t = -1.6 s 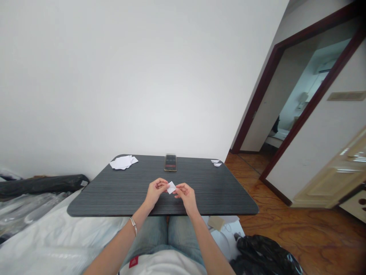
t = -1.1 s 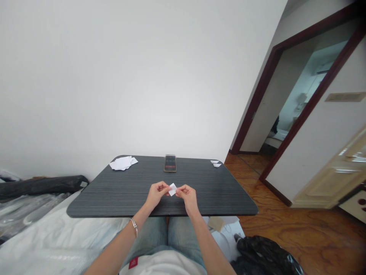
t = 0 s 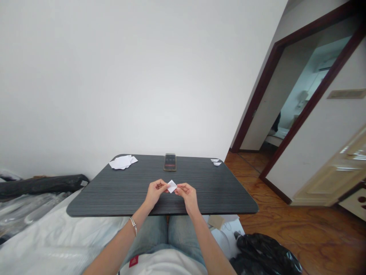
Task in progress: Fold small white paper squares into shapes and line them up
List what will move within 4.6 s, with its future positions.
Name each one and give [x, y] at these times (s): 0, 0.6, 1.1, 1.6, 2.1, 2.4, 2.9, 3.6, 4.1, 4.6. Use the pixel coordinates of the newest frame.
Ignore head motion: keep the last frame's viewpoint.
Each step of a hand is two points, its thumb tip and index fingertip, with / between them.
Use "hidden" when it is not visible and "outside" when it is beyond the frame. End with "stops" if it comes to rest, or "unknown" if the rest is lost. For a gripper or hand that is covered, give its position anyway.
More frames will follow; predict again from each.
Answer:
right hand: [177, 188]/[177, 187] [176, 190]/[177, 189] [175, 191]/[176, 191] [175, 191]/[177, 192] [175, 190]/[177, 187] [174, 189]/[174, 190] [174, 189]/[174, 193] [174, 190]/[174, 194] [175, 189]/[175, 193] [175, 188]/[176, 193]

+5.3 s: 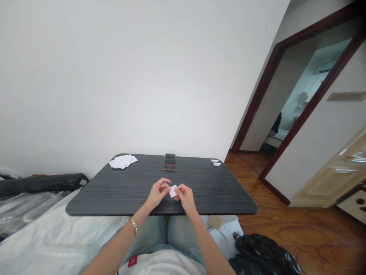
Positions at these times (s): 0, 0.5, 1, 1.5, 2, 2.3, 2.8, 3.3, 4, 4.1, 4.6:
left hand: [172, 188]/[171, 184] [173, 189]/[171, 195] [173, 190]/[169, 194] [171, 186]/[171, 193] [170, 185]/[170, 192] [173, 188]/[170, 193] [170, 185]/[170, 184] [170, 186]/[167, 184] [173, 190]/[175, 190] [173, 190]/[174, 191] [171, 187]/[172, 194]

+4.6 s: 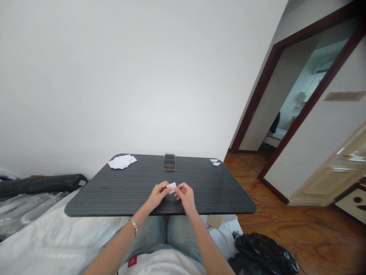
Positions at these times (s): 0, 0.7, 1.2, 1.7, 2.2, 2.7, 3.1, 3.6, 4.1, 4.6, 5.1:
left hand: [171, 187]/[171, 194] [172, 188]/[170, 195] [172, 188]/[171, 192] [172, 189]/[170, 196] [171, 189]/[174, 188] [172, 190]/[172, 190] [171, 188]/[172, 190] [171, 188]/[168, 192] [171, 187]/[170, 190] [168, 182]/[170, 184] [172, 188]/[172, 191]

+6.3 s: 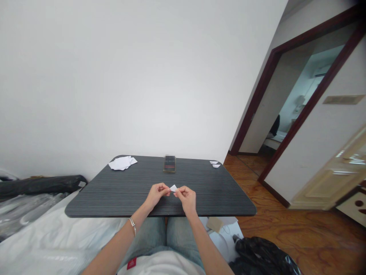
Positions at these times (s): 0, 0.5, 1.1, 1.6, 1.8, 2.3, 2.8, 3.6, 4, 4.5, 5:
right hand: [176, 190]/[177, 193] [177, 190]/[177, 191] [177, 190]/[177, 192] [176, 190]/[177, 192] [176, 190]/[177, 193] [176, 190]/[180, 188] [178, 186]/[177, 186] [174, 191]/[175, 197] [173, 191]/[174, 201] [174, 190]/[175, 200] [174, 189]/[174, 198]

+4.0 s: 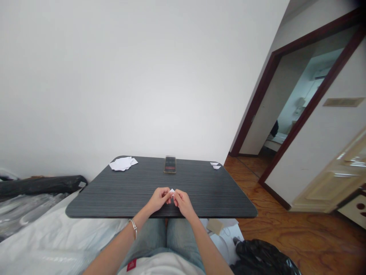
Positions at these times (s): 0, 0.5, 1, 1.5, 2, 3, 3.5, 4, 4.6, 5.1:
left hand: [175, 193]/[171, 200] [173, 191]/[173, 198] [174, 192]/[173, 199] [174, 192]/[173, 200] [173, 191]/[173, 185] [173, 192]/[175, 191] [174, 193]/[175, 191] [173, 193]/[174, 189] [172, 193]/[173, 189] [172, 192]/[172, 191]
right hand: [174, 192]/[175, 202] [175, 191]/[176, 201] [175, 190]/[175, 199] [175, 190]/[174, 200] [179, 190]/[178, 197] [175, 191]/[175, 189] [174, 192]/[176, 188] [173, 194]/[175, 188] [173, 195]/[173, 191] [175, 193]/[173, 190]

